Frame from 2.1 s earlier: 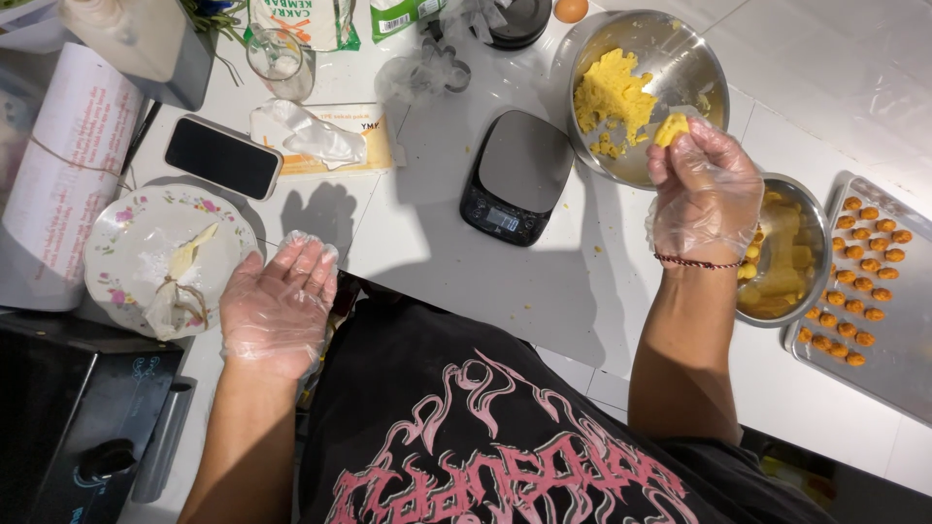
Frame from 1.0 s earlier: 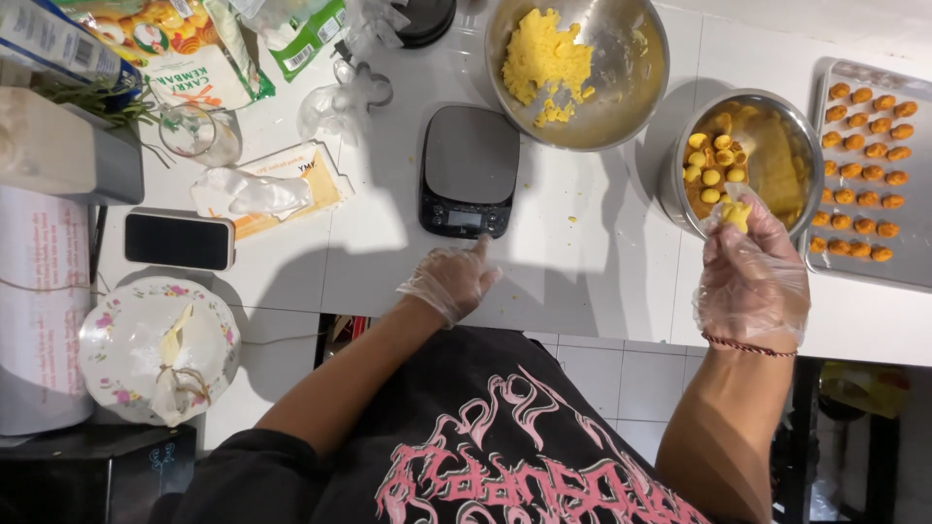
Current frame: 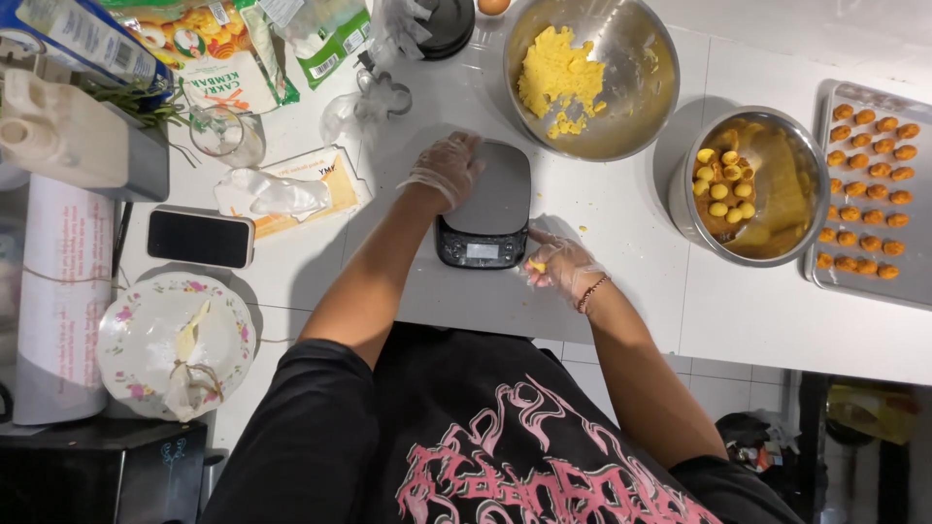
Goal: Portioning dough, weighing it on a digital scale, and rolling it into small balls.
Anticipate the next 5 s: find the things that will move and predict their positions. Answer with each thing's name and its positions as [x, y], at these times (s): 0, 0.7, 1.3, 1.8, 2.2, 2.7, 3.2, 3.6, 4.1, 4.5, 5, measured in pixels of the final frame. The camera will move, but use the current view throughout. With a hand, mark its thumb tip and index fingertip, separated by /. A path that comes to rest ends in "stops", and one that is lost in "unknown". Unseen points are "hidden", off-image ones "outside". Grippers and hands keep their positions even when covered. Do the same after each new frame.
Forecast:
small yellow dough piece: [537, 266] [586, 244] [625, 210] [592, 205] [566, 201] [487, 185] stops
left hand: [483, 160]/[476, 138] [356, 247]/[358, 223] [329, 248]/[336, 222] [322, 236]/[332, 210] [317, 233]/[328, 208] [286, 253]/[293, 225] [271, 259]/[279, 231] [266, 274]/[271, 244] [246, 316]/[250, 288] [249, 308]/[253, 279] [242, 322]/[245, 291]
right hand: [533, 260]/[534, 236] [573, 246]/[569, 238] [638, 199]/[607, 194] [662, 206]/[665, 252] [555, 212]/[561, 187] [569, 173]/[566, 165] [546, 176]/[545, 169] [584, 105]/[584, 103] [552, 127]/[568, 112] [559, 127]/[563, 121] [569, 121]/[568, 123]

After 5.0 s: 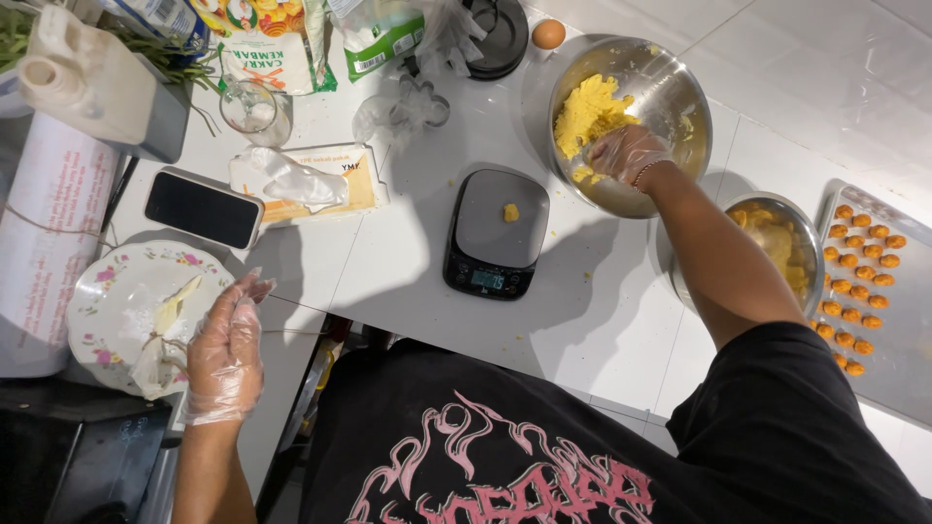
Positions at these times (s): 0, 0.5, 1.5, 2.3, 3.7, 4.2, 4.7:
small yellow dough piece: [511, 213] [514, 212] [515, 211] [506, 247] hidden hidden hidden
left hand: [243, 310]/[252, 278] [252, 304]/[262, 272] [230, 320]/[238, 283] [392, 262]/[429, 227] [772, 320]/[836, 335] [705, 306]/[830, 372] [748, 338]/[738, 303]
right hand: [599, 164]/[597, 165] [523, 203]/[515, 195] [517, 219]/[519, 195] [493, 255]/[496, 226] [723, 272]/[751, 302] [661, 300]/[802, 336] [736, 443]/[854, 351]

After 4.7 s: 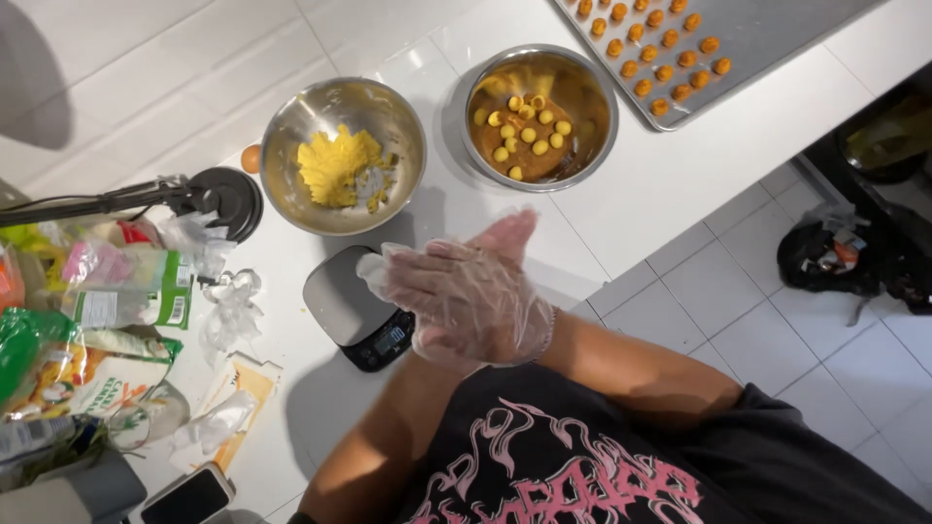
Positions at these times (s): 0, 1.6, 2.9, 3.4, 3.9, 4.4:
small yellow dough piece: hidden hidden hidden hidden [326, 155] [343, 169]
left hand: [471, 247]/[428, 242] [342, 349]/[368, 323] outside/[257, 499] outside/[247, 493] [203, 518]/[221, 489] [208, 469]/[225, 444]
right hand: [486, 354]/[430, 239] [523, 120]/[531, 126] [344, 158]/[346, 170] [356, 167]/[367, 163] [337, 155]/[337, 144] [350, 142]/[357, 145]

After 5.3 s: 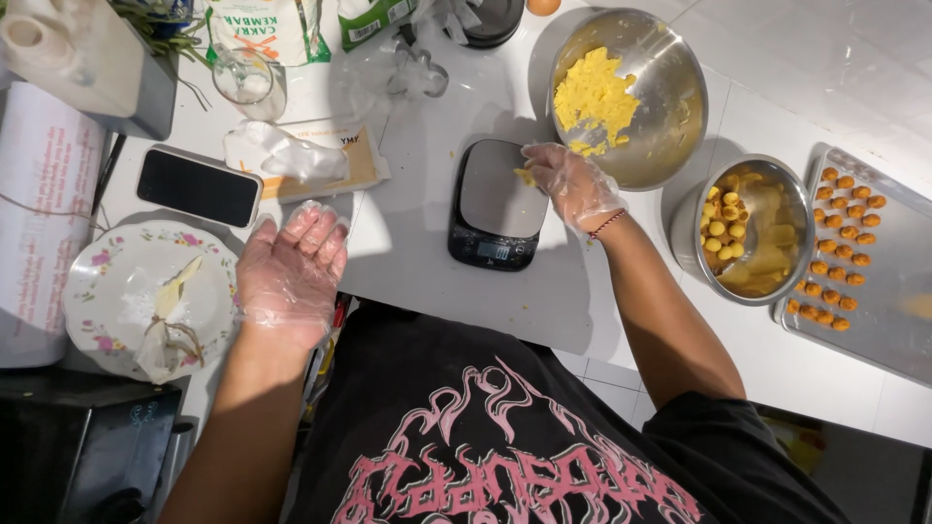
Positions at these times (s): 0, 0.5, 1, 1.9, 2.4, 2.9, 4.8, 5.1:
small yellow dough piece: [524, 176] [517, 184] [517, 184] [513, 186] [516, 183] [516, 183] [670, 293] [675, 301]
left hand: [267, 217]/[309, 213] [260, 231]/[304, 221] [275, 235]/[321, 225] [273, 229]/[315, 226] [273, 227]/[315, 223] [271, 227]/[313, 220] [768, 318]/[747, 289] [709, 294]/[653, 267]
right hand: [535, 169]/[523, 160] [695, 137]/[684, 126] [734, 179]/[699, 94] [508, 198]/[520, 181] [517, 196]/[516, 191] [686, 122]/[686, 118] [780, 264]/[716, 151] [745, 372]/[737, 272]

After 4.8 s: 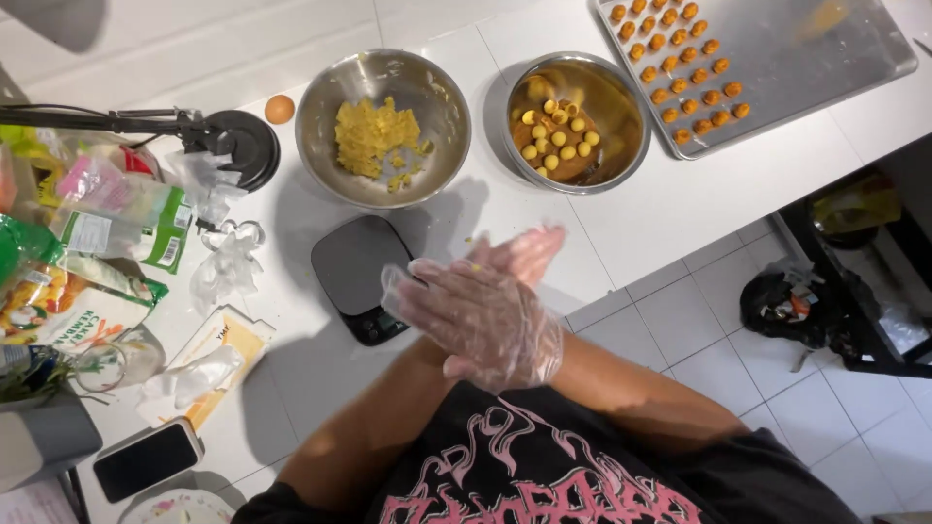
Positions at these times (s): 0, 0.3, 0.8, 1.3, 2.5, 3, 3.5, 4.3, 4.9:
small yellow dough piece: [475, 266] [490, 266] [496, 233] hidden hidden hidden hidden hidden hidden
small yellow dough piece: hidden hidden hidden hidden hidden hidden hidden [364, 117] [380, 150]
left hand: [518, 245]/[436, 263] [494, 247]/[425, 271] [465, 263]/[427, 286] [472, 245]/[468, 261] [175, 433]/[207, 393] outside outside outside [366, 179]/[364, 157]
right hand: [486, 199]/[374, 160] [510, 314]/[439, 246] [485, 327]/[442, 285] [530, 287]/[488, 242] [597, 57]/[596, 68] [364, 192]/[354, 122] [395, 166]/[409, 119] [345, 109]/[360, 108] [376, 156]/[386, 142]

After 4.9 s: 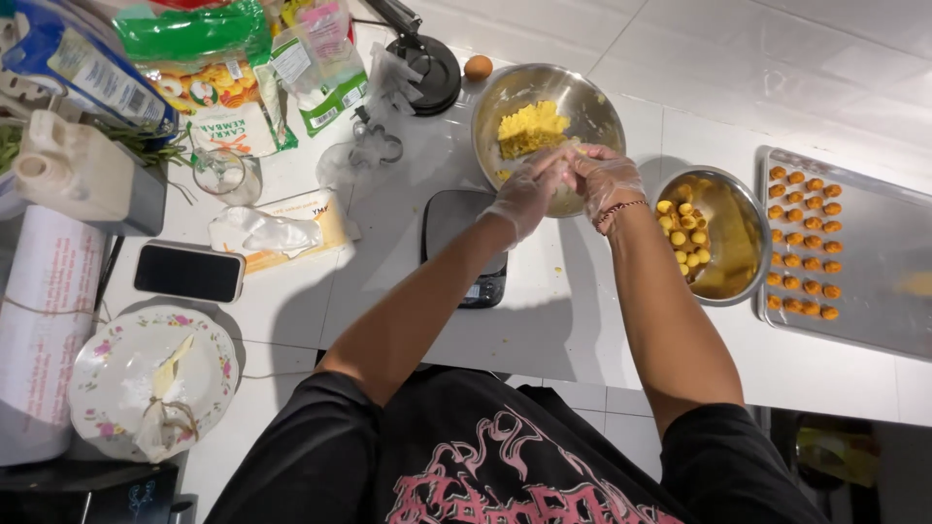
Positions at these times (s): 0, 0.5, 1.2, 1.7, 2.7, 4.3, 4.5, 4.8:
small yellow dough piece: [577, 154] [566, 179] [515, 206] [481, 224] [477, 224] hidden hidden hidden
left hand: [563, 170]/[565, 151] [555, 161]/[554, 152] [540, 151]/[549, 156] [313, 212]/[336, 210] [245, 249]/[272, 248] [618, 232]/[681, 248] [719, 270]/[649, 247] [663, 266]/[696, 262]
right hand: [563, 155]/[574, 150] [578, 173]/[579, 165] [545, 180]/[548, 163] [484, 215]/[486, 201] [489, 228]/[496, 221] [681, 296]/[678, 275] [676, 296]/[651, 268] [679, 291]/[633, 271]

